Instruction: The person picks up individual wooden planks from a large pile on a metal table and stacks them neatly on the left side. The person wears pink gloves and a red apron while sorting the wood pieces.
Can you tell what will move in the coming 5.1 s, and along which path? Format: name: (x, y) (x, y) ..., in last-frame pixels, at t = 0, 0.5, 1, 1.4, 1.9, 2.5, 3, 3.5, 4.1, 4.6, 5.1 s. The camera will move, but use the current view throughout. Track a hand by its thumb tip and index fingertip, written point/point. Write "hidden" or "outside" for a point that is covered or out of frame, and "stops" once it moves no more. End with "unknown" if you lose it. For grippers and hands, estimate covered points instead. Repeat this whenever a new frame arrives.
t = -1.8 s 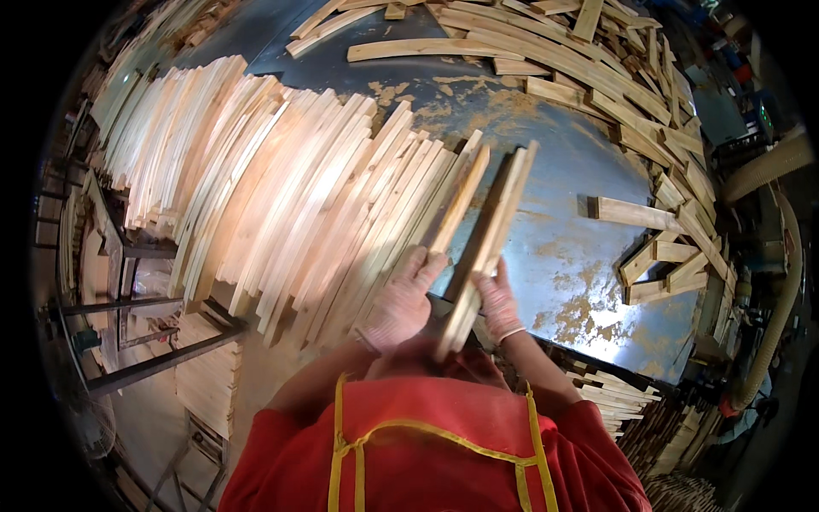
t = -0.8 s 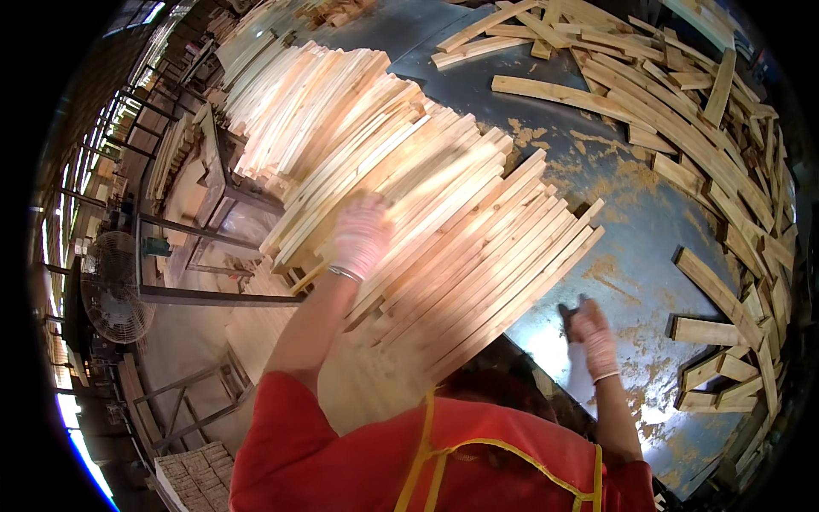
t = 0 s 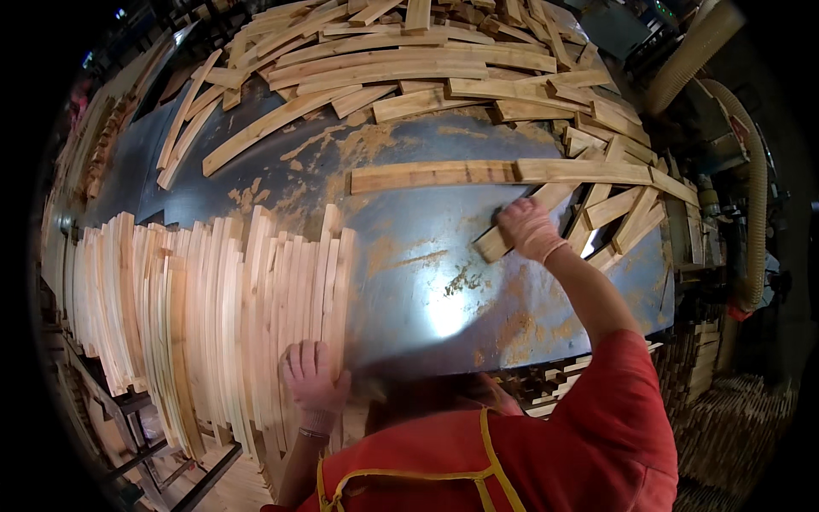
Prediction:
wooden plank: (527, 220) (448, 269) (448, 269) (448, 269) (471, 310) (544, 140) (475, 186) (400, 346) hidden hidden hidden
pair of wooden planks: (505, 173) (473, 172) (440, 219) (357, 320) (355, 304) (355, 304) (355, 304) hidden hidden hidden hidden
wooden plank: hidden (580, 188) (580, 188) (580, 188) (580, 188) (580, 188) (444, 184) (381, 315) hidden hidden hidden
small bundle of planks: hidden hidden hidden hidden hidden hidden hidden (386, 296) (385, 302) (383, 279) (471, 121)
left hand: (342, 371)/(322, 344) (335, 366)/(323, 344) (340, 365)/(325, 345) (371, 376)/(336, 344) (360, 377)/(345, 343) (355, 369)/(345, 344) (359, 366)/(353, 344) (340, 401)/(310, 389) (356, 429)/(344, 419) (360, 306)/(323, 298) (360, 308)/(256, 243)
right hand: (512, 244)/(499, 224) (508, 195)/(500, 159) (452, 227)/(448, 195) (370, 360)/(364, 323) (461, 322)/(446, 304) (540, 147)/(538, 136) (491, 199)/(477, 162) (385, 312)/(395, 295) (392, 299)/(410, 276) (399, 294)/(405, 272) (460, 261)/(464, 208)

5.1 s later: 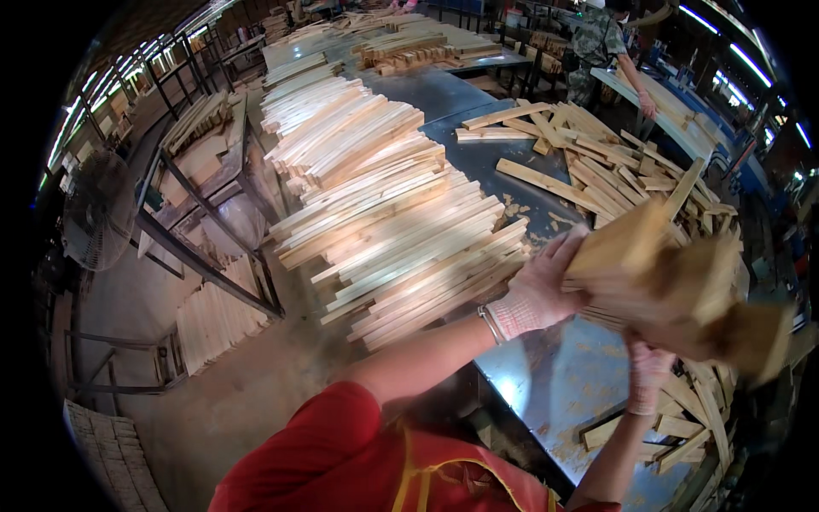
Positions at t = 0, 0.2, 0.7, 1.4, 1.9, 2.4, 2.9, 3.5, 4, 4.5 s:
small bundle of planks: (659, 288) (530, 342) (495, 343) (482, 345) (476, 341) (489, 348) (478, 347) (478, 347) hidden hidden
thin wooden plank: hidden hidden hidden (484, 317) (414, 217) hidden hidden hidden hidden hidden
wooden plank: hidden hidden hidden hidden hidden (490, 317) (492, 306) (419, 229) hidden hidden
wooden plank: hidden hidden hidden hidden hidden (666, 327) (635, 287) (567, 355) (496, 345) hidden
wide bundle of planks: hidden hidden hidden hidden hidden hidden hidden hidden (456, 325) (486, 327)
left hand: (582, 305)/(571, 230) (497, 314)/(503, 297) (436, 337)/(449, 315) (493, 346)/(487, 324) (418, 224)/(417, 214) (460, 327)/(466, 304) (477, 329)/(478, 310) (415, 234)/(410, 226) (315, 303)/(305, 292) (379, 354)/(380, 350)
right hand: (625, 334)/(641, 315) (555, 366)/(576, 342) (507, 370)/(517, 359) (569, 271)/(574, 261) (519, 341)/(531, 334) (558, 264)/(571, 256) (634, 310)/(651, 293) (565, 367)/(564, 365) (495, 351)/(522, 344) (540, 351)/(552, 343)

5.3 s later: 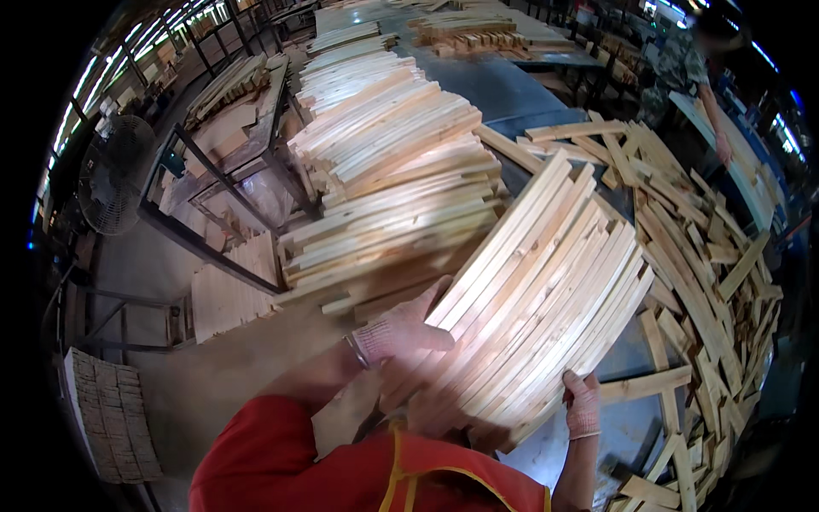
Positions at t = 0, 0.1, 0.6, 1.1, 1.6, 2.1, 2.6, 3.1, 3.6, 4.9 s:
wide bundle of planks: (518, 305) (510, 257) (384, 122) (402, 114) stops
wooden plank: (603, 258) (603, 258) (603, 258) (592, 248) (574, 291) (496, 294) (488, 297) (488, 297) hidden hidden
wooden plank: (636, 387) (636, 387) (636, 387) (636, 387) (636, 387) (636, 387) (616, 373) (597, 329) (497, 299) (476, 307)
wooden plank: hidden hidden hidden hidden hidden hidden (705, 466) (684, 420) (572, 413) (535, 350)
wooden plank: hidden hidden hidden hidden (660, 323) (660, 323) (660, 323) (660, 323) (660, 323) (525, 340)
left hand: (451, 341)/(442, 277) (432, 300)/(425, 241) (331, 130)/(337, 127) (395, 191)/(400, 153) (456, 301)/(475, 278) (464, 315)/(484, 280) (509, 379)/(534, 341) (552, 359)/(555, 342) (420, 331)/(441, 305) (450, 381)/(445, 371)
right hand: (568, 371)/(570, 364) (569, 325)/(571, 317) (432, 117)/(443, 115) (580, 228)/(597, 217) (568, 339)/(582, 324) (413, 343)/(419, 337) (580, 395)/(594, 394) (628, 404)/(639, 385) (517, 405)/(523, 381) (454, 396)/(479, 368)

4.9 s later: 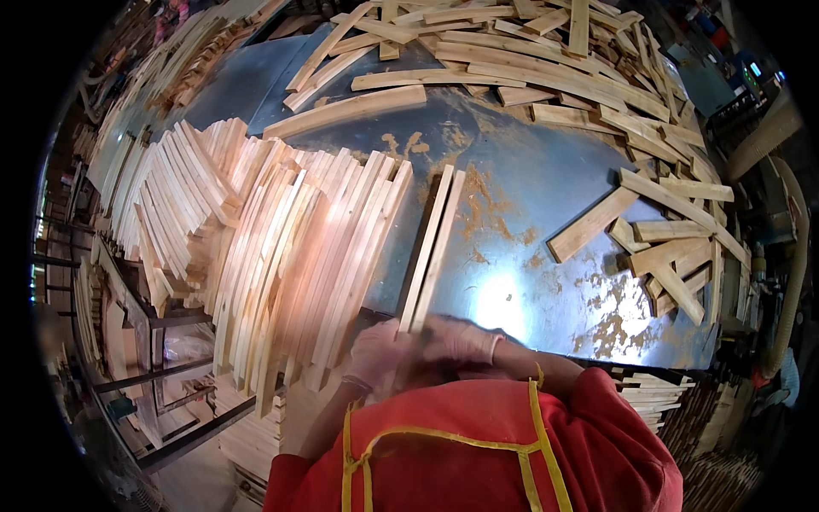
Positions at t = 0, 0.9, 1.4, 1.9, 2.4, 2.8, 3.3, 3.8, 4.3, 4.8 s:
wooden plank: (594, 223) (606, 222) (563, 244) (388, 262) hidden hidden hidden hidden hidden hidden
wooden plank: hidden (662, 236) (659, 235) (554, 218) hidden hidden hidden hidden hidden hidden
wooden plank: hidden (672, 258) (672, 258) (672, 258) (672, 258) (657, 266) (534, 256) (437, 273) (404, 252) hidden
wooden plank: (659, 271) (659, 271) (659, 271) (659, 271) (659, 271) (659, 271) (660, 279) (575, 270) (422, 248) hidden
pair of wooden planks: (678, 207) (678, 207) (678, 207) (678, 207) (678, 207) (678, 207) (678, 207) (678, 207) (678, 207) (624, 170)
left hand: (412, 336)/(404, 330) (503, 303)/(504, 259) (498, 313)/(496, 276) (380, 338)/(366, 308) (324, 313)/(315, 295) (341, 304)/(323, 269) (502, 312)/(501, 263) (420, 322)/(412, 289) (405, 297)/(393, 260) (382, 299)/(382, 268)
right hand: (428, 342)/(426, 300) (559, 255)/(554, 241) (642, 246)/(636, 229) (535, 203)/(530, 193) (505, 229)/(507, 218) (653, 255)/(668, 263) (598, 278)/(611, 262) (555, 245)/(572, 231) (436, 240)/(439, 240) (589, 189)/(590, 160)

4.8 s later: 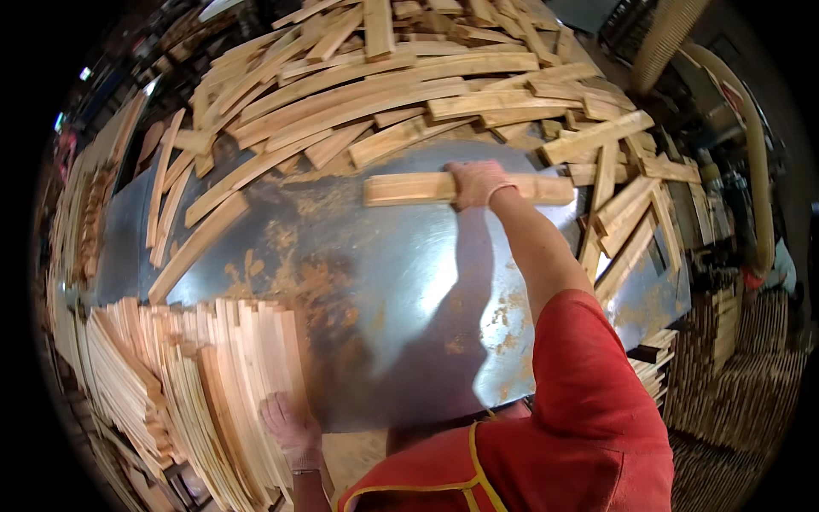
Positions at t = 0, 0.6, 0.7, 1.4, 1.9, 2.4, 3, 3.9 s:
pair of wooden planks: (467, 189) (302, 372) (303, 375) hidden hidden hidden hidden hidden
loose bunch of planks: (619, 224) (619, 224) (619, 224) (619, 224) (616, 226) (601, 250) (451, 309) (392, 332)
left hand: (299, 412)/(281, 391) (319, 409)/(287, 385) (321, 407)/(289, 385) (463, 350)/(453, 309) (572, 233)/(555, 201) (576, 281)/(559, 237) (437, 397)/(414, 364) (378, 388)/(371, 346)
right hand: (458, 206)/(449, 167) (297, 383)/(314, 360) (307, 400)/(312, 379) (630, 218)/(650, 217) (650, 231)/(648, 241) (610, 253)/(619, 247) (457, 324)/(492, 280) (416, 361)/(405, 328)

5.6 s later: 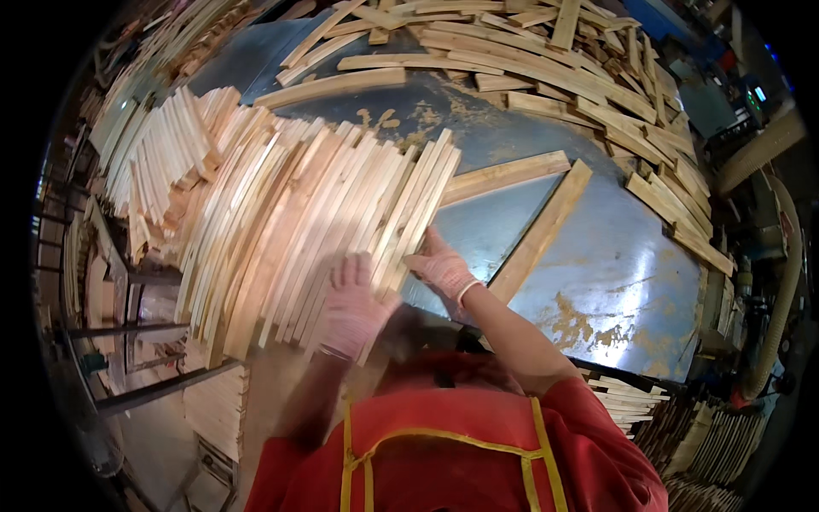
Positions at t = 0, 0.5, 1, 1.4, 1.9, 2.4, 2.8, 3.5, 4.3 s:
wooden plank: (493, 179) (513, 185) (419, 256) (434, 268) (439, 279) (308, 238) hidden hidden hidden
wooden plank: (537, 237) (537, 237) (537, 237) (553, 251) (530, 262) (418, 262) hidden hidden hidden
wooden plank: (703, 251) (703, 251) (703, 251) (703, 251) (703, 251) (703, 251) (703, 251) (703, 251) (672, 240)
left hand: (375, 293)/(348, 254) (385, 298)/(371, 258) (403, 301)/(393, 259) (428, 333)/(438, 300) (429, 335)/(418, 324) (311, 291)/(304, 271) (260, 290)/(243, 267) (252, 283)/(228, 260) (453, 275)/(459, 238)
right hand: (421, 251)/(429, 232) (494, 201)/(492, 182) (427, 255)/(433, 256) (531, 262)/(559, 242) (520, 285)/(531, 252) (427, 304)/(426, 279) (488, 307)/(497, 283) (472, 312)/(473, 290) (676, 219)/(687, 214)

